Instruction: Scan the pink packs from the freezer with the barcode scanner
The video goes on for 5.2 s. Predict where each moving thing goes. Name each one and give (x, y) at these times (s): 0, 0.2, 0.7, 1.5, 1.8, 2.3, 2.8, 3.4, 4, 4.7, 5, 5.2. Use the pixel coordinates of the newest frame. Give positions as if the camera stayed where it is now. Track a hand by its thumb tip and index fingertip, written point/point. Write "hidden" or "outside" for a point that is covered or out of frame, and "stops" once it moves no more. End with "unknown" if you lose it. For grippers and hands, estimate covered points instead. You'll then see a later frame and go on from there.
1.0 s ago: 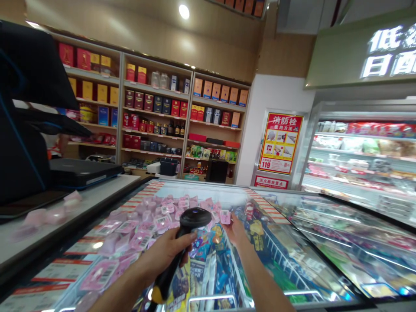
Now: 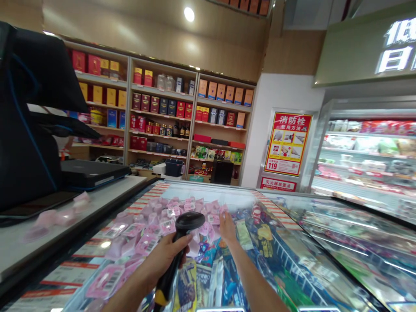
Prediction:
black and yellow barcode scanner: (182, 237) (181, 237) (174, 249) (179, 246) (191, 247) (199, 246) (185, 245) (179, 251) (187, 251) (203, 243) (197, 237) (195, 235)
small pink pack: (227, 215) (224, 213) (222, 226) (223, 222) (228, 221) (232, 220) (269, 225) (278, 229) stops
small pink pack: hidden hidden hidden hidden hidden hidden hidden (210, 233) (231, 224) (238, 221) (248, 219) (260, 223)
left hand: (192, 231)/(188, 247) (192, 233)/(189, 247) (183, 253)/(183, 260) (185, 246)/(185, 255) (197, 244)/(196, 254) (206, 246)/(201, 263) (195, 246)/(191, 259) (189, 251)/(186, 270) (195, 253)/(190, 275) (213, 246)/(209, 262) (208, 235)/(204, 251) (205, 232)/(201, 245)

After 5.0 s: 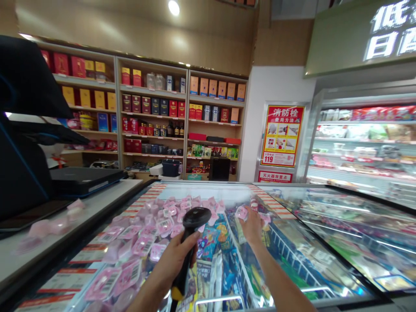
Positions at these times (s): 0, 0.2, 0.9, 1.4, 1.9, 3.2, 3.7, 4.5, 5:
black and yellow barcode scanner: (190, 234) (189, 233) (181, 237) stops
small pink pack: (241, 213) (253, 216) (265, 223) stops
small pink pack: hidden hidden (218, 212) (240, 213) hidden hidden hidden hidden hidden
small pink pack: hidden hidden hidden hidden hidden (219, 206) (219, 206) (221, 208) (234, 212)
left hand: (201, 231)/(198, 246) (198, 229)/(196, 242) (189, 239)/(187, 256) (190, 235)/(187, 251) (187, 235)/(185, 249) (189, 234)/(187, 249) (186, 233)/(183, 245) (188, 238)/(186, 252) (189, 235)/(187, 252)
right hand: (243, 218)/(245, 209) (253, 218)/(255, 212) (220, 221)/(221, 205) (241, 218)/(242, 208) (237, 216)/(238, 206) (244, 218)/(245, 212) (233, 206)/(237, 199) (225, 213)/(225, 203) (238, 217)/(236, 208)

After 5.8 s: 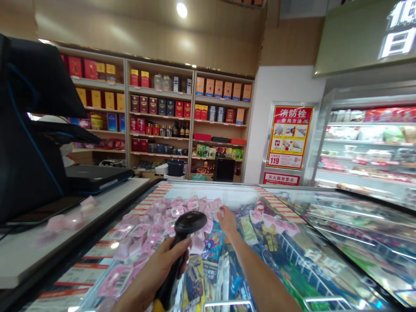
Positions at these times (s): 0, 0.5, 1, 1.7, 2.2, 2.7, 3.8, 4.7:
black and yellow barcode scanner: (183, 238) (189, 242) (180, 240) (170, 244) (177, 245) stops
small pink pack: (218, 213) (225, 212) (243, 216) (251, 220) (251, 220) hidden hidden hidden
small pink pack: hidden hidden (208, 226) (206, 227) (221, 215) (235, 215) (246, 216) hidden
small pink pack: hidden hidden hidden hidden hidden (209, 216) (216, 211) (241, 219)
left hand: (192, 237)/(189, 255) (198, 241)/(196, 256) (190, 236)/(188, 252) (182, 241)/(180, 258) (187, 243)/(183, 263) (189, 240)/(185, 260) (184, 241)/(180, 260) (187, 240)/(183, 260)
right hand: (220, 213)/(220, 209) (231, 208)/(229, 211) (243, 215)/(242, 207) (208, 233)/(206, 218) (222, 215)/(221, 214) (236, 215)/(236, 210) (222, 207)/(220, 207) (242, 219)/(242, 210)

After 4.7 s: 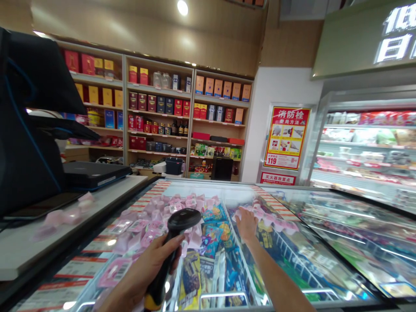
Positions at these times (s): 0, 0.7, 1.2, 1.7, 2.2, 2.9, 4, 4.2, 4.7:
black and yellow barcode scanner: (175, 236) (167, 242) (182, 239) (177, 236) (170, 237) (185, 238) (178, 229) (173, 230) (172, 233)
small pink pack: (196, 231) (195, 234) (219, 215) (239, 217) (246, 220) (246, 220) hidden hidden hidden
small pink pack: hidden hidden hidden hidden (194, 230) (223, 211) (247, 208) hidden hidden
left hand: (185, 233)/(182, 252) (177, 241)/(173, 258) (192, 240)/(188, 259) (187, 234)/(184, 251) (179, 237)/(177, 252) (193, 238)/(190, 253) (189, 227)/(186, 243) (183, 228)/(181, 242) (183, 232)/(179, 248)
right hand: (239, 215)/(239, 207) (199, 240)/(197, 225) (221, 220)/(222, 205) (243, 220)/(240, 211) (209, 225)/(208, 213) (229, 205)/(226, 210) (251, 214)/(251, 207) (238, 213)/(238, 206) (202, 217)/(202, 211)

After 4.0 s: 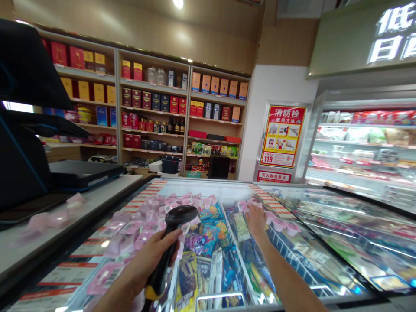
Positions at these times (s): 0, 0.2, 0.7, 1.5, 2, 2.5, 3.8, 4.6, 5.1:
black and yellow barcode scanner: (173, 231) (167, 232) (166, 236) (179, 237) (159, 237) (152, 244) (172, 239) (164, 230) (176, 235)
small pink pack: hidden hidden (199, 214) (226, 207) (242, 209) hidden hidden hidden hidden
small pink pack: hidden hidden hidden hidden (180, 231) (177, 234) (233, 216) (226, 213) (226, 213)
small pink pack: hidden hidden hidden hidden hidden hidden hidden (204, 204) (215, 204)
left hand: (184, 229)/(182, 245) (178, 230)/(176, 245) (178, 234)/(173, 252) (187, 237)/(186, 254) (167, 236)/(167, 249) (162, 243)/(161, 259) (182, 237)/(178, 253) (173, 228)/(168, 247) (182, 235)/(179, 255)
right hand: (248, 213)/(248, 206) (235, 212)/(235, 205) (199, 217)/(198, 211) (230, 204)/(228, 204) (237, 215)/(239, 206) (180, 236)/(181, 219) (235, 217)/(235, 206) (206, 207)/(209, 200) (218, 212)/(221, 196)

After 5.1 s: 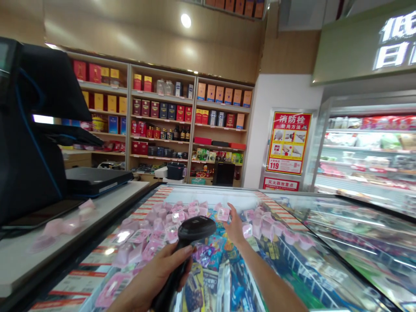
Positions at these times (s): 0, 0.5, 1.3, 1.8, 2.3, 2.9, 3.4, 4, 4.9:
black and yellow barcode scanner: (186, 245) (185, 240) (178, 233) (180, 241) (185, 243) (164, 235) (154, 234) (166, 248) (187, 252)
small pink pack: (222, 213) (233, 220) (252, 228) stops
small pink pack: hidden (219, 208) (219, 206) (221, 216) (228, 220) (235, 220) (235, 220) hidden hidden
small pink pack: hidden hidden hidden hidden hidden (202, 213) (197, 214) (218, 232) (224, 226)
left hand: (192, 246)/(189, 267) (194, 240)/(193, 256) (185, 231)/(184, 247) (187, 239)/(187, 257) (193, 242)/(193, 256) (172, 233)/(171, 247) (161, 234)/(160, 251) (176, 247)/(174, 262) (194, 251)/(194, 265)
right hand: (225, 221)/(228, 204) (237, 225)/(234, 212) (219, 210)/(221, 201) (225, 223)/(225, 205) (230, 226)/(230, 209) (209, 205)/(210, 200) (195, 206)/(192, 207) (215, 224)/(211, 226) (230, 232)/(229, 225)

